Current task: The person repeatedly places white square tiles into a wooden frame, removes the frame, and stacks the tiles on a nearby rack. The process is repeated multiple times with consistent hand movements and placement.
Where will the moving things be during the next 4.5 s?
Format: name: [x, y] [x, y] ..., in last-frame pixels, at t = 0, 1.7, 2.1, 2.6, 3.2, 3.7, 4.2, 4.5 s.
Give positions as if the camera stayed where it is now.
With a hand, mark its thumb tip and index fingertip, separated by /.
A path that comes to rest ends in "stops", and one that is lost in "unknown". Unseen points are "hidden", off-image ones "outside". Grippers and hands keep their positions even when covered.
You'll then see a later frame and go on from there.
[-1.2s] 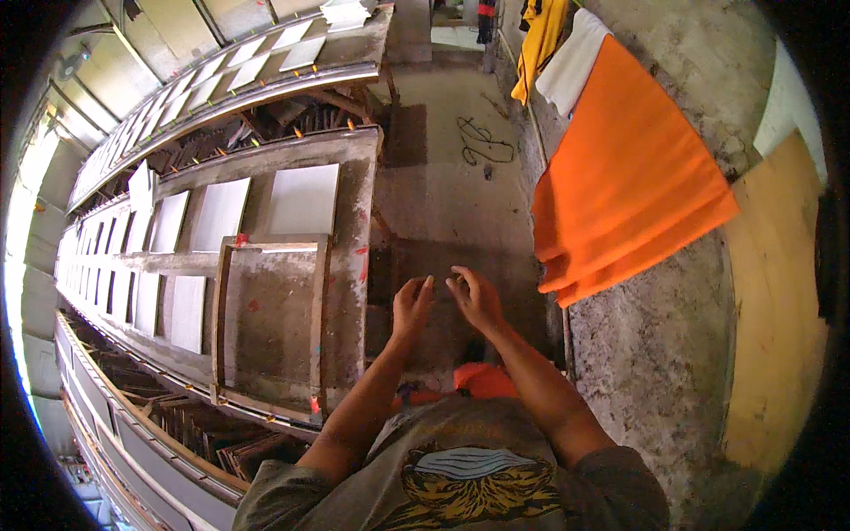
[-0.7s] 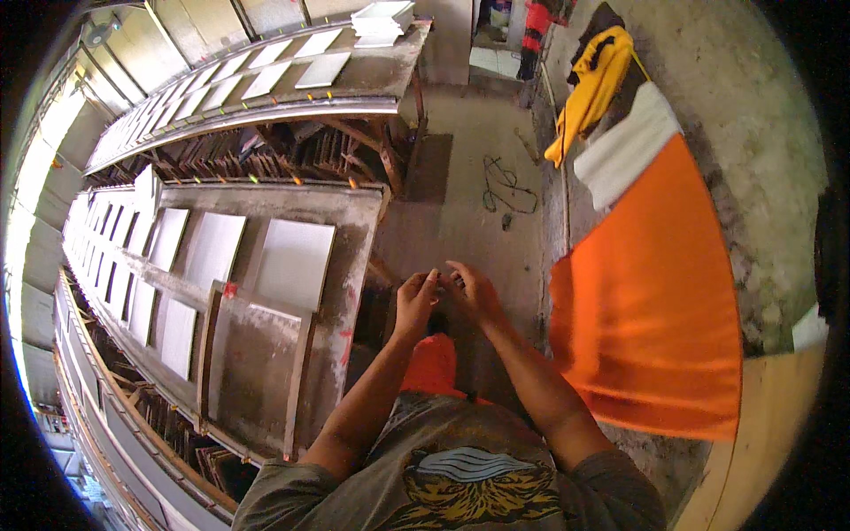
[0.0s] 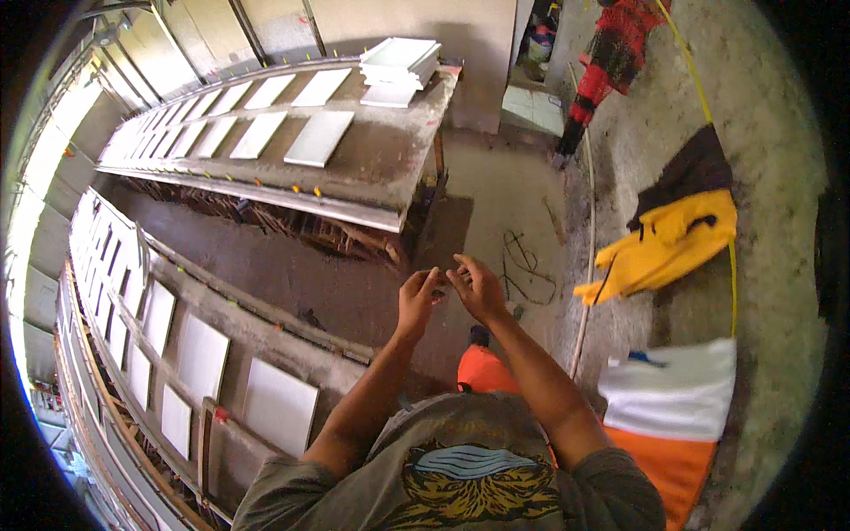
white square tile: [400, 53] [395, 67] [365, 73] [322, 177] [359, 404] [318, 463] [301, 502] [283, 500]
left hand: [434, 272]/[440, 273] [396, 84]/[378, 91] [357, 97]/[354, 106] [338, 224]/[331, 252] [381, 434]/[377, 433] [352, 494]/[351, 496] outside outside
right hand: [450, 274]/[460, 256] [421, 63]/[435, 54] [396, 58]/[402, 56] [330, 141]/[325, 149] [327, 358]/[316, 349] [294, 400]/[290, 399] [287, 449]/[270, 436] [276, 451]/[257, 436]

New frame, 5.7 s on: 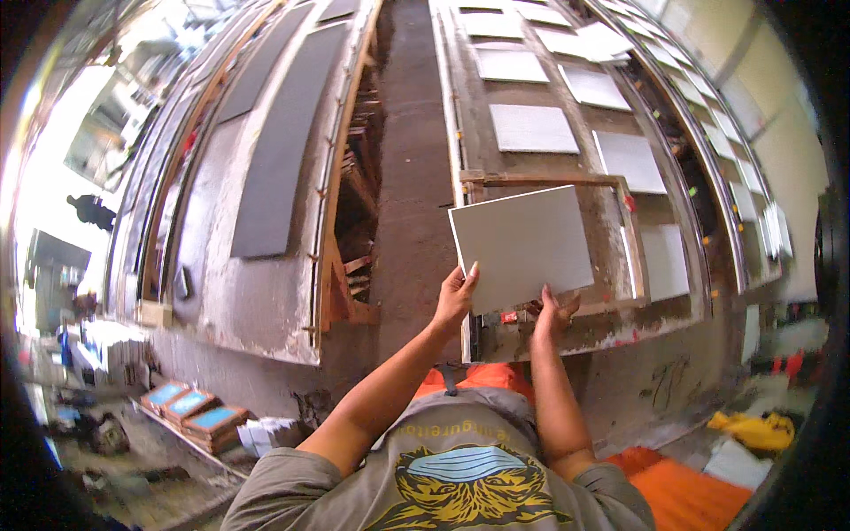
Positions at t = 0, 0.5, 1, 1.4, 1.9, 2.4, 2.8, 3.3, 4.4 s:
white square tile: [522, 248] [589, 269] [564, 256] [561, 263] [555, 261] [556, 264] [554, 267] [553, 260] [549, 255]
left hand: [476, 267]/[484, 268] [497, 254]/[492, 254] [494, 216]/[500, 191] [498, 221]/[514, 200] [494, 224]/[513, 203] [503, 217]/[524, 202] [511, 212]/[523, 208] [508, 211]/[521, 208] [506, 211]/[516, 210]
right hand: [547, 289]/[576, 293] [599, 306]/[619, 320] [582, 287]/[600, 295] [579, 294]/[592, 303] [574, 294]/[584, 301] [575, 295]/[587, 301] [573, 296]/[585, 303] [572, 291]/[582, 299] [569, 285]/[580, 294]

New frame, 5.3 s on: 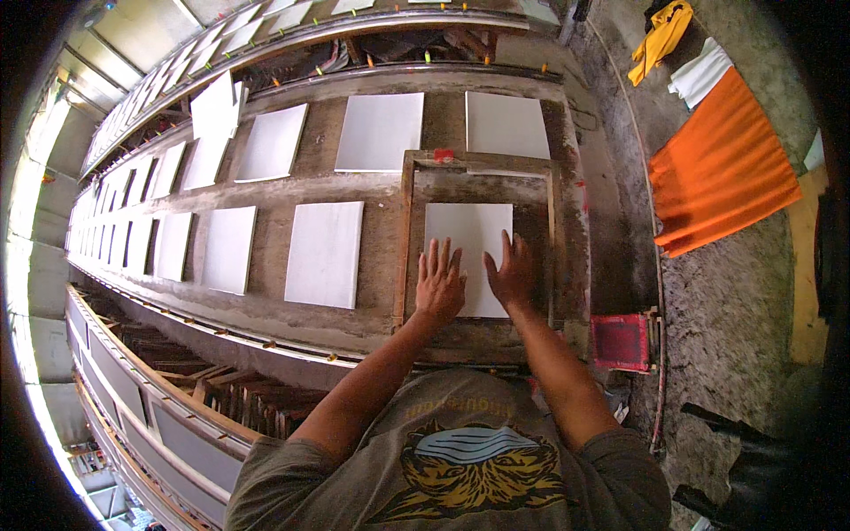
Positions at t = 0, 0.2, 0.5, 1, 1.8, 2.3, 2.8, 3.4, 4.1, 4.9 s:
left hand: [463, 277]/[454, 249] [469, 263]/[461, 234] [470, 273]/[460, 243] [476, 276]/[459, 241] [482, 284]/[453, 250] [480, 282]/[452, 250] [477, 277]/[454, 249] [474, 275]/[454, 250] [478, 278]/[449, 246] [463, 268]/[441, 243]
right hand: [488, 254]/[508, 231] [478, 262]/[494, 236] [478, 254]/[494, 227] [473, 252]/[486, 224] [459, 247]/[445, 221] [468, 256]/[479, 226] [475, 266]/[490, 237] [473, 247]/[492, 218] [463, 265]/[470, 232] [499, 242]/[520, 213]

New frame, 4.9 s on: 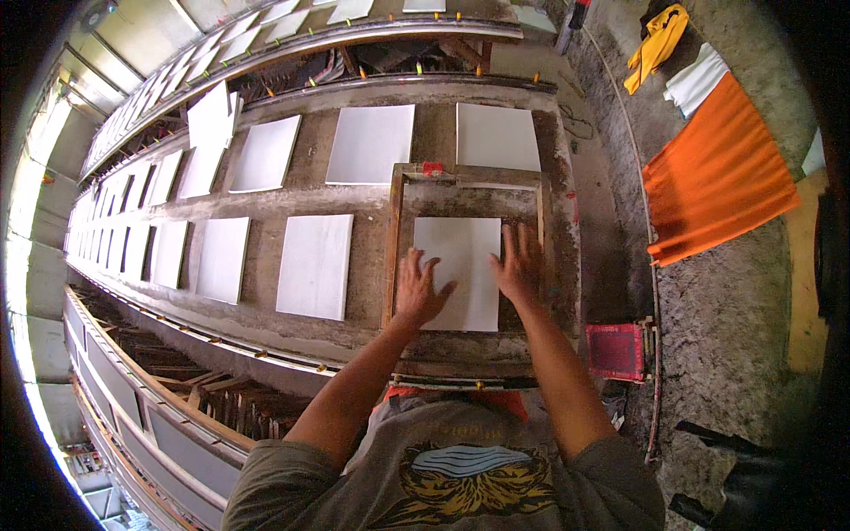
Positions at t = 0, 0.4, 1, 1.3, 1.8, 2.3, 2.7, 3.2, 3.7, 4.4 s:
wooden frame with red tape: [467, 268] [467, 273] [469, 270] [469, 266] [465, 251] [442, 356] [426, 475] outside outside outside
left hand: [452, 281]/[430, 256] [390, 286]/[380, 281] [390, 280]/[388, 285] [387, 279]/[385, 284] [374, 302]/[370, 295] [402, 434]/[397, 429] [438, 528]/[435, 521] outside outside outside
right hand: [489, 254]/[510, 226] [531, 285]/[558, 269] [538, 282]/[559, 267] [544, 278]/[566, 262] [552, 248]/[572, 226] [514, 288]/[518, 254] [459, 392]/[446, 365] [450, 506]/[425, 508] [436, 513]/[416, 515] [438, 513]/[420, 508]

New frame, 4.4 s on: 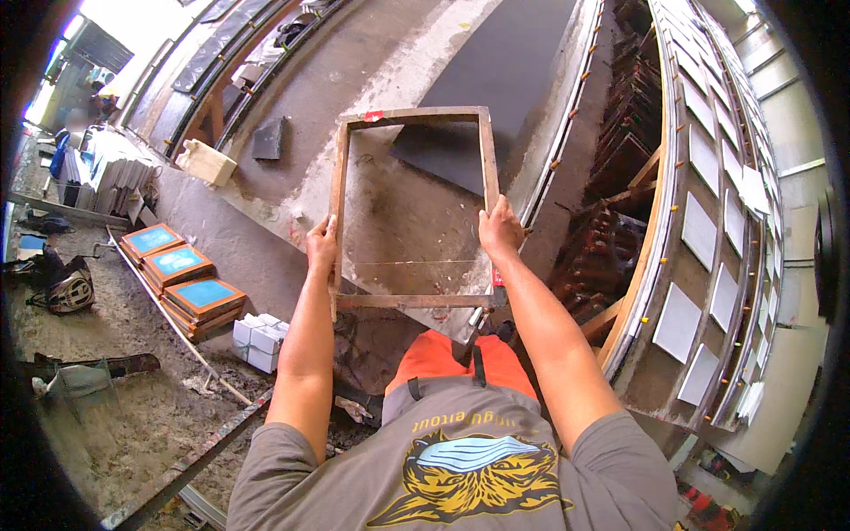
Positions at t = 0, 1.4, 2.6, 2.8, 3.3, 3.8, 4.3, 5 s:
wooden frame with red tape: [413, 207] [439, 202] stops
left hand: [335, 218]/[331, 215] [623, 368]/[621, 357] [698, 423]/[692, 422] [699, 429]/[692, 428] [711, 423]/[705, 423] [726, 396]/[721, 395] [729, 390]/[726, 388] [728, 381]/[725, 375]
right hand: [484, 213]/[504, 198] [625, 384]/[647, 377] [693, 429]/[700, 429] [694, 433]/[702, 434] [711, 429]/[719, 425] [726, 403]/[735, 396] [734, 390]/[738, 378] [731, 376]/[736, 360]

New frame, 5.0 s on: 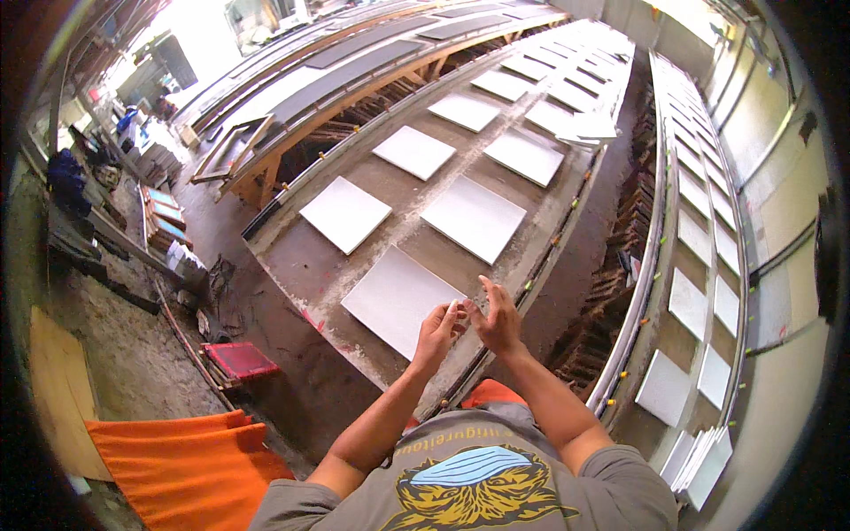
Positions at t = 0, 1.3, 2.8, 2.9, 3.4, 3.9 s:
small stack of white tiles: [588, 129] [588, 129] [576, 128] [565, 128] [538, 141] [493, 167]
left hand: [453, 306]/[464, 307] [508, 205]/[515, 210] [538, 142]/[534, 153] [536, 133]/[523, 142] [526, 162]/[516, 165] [491, 197]/[472, 200]
right hand: [468, 302]/[484, 277] [537, 184]/[545, 175] [590, 142]/[590, 150] [585, 143]/[583, 150] [570, 146]/[574, 125] [533, 166]/[527, 165]

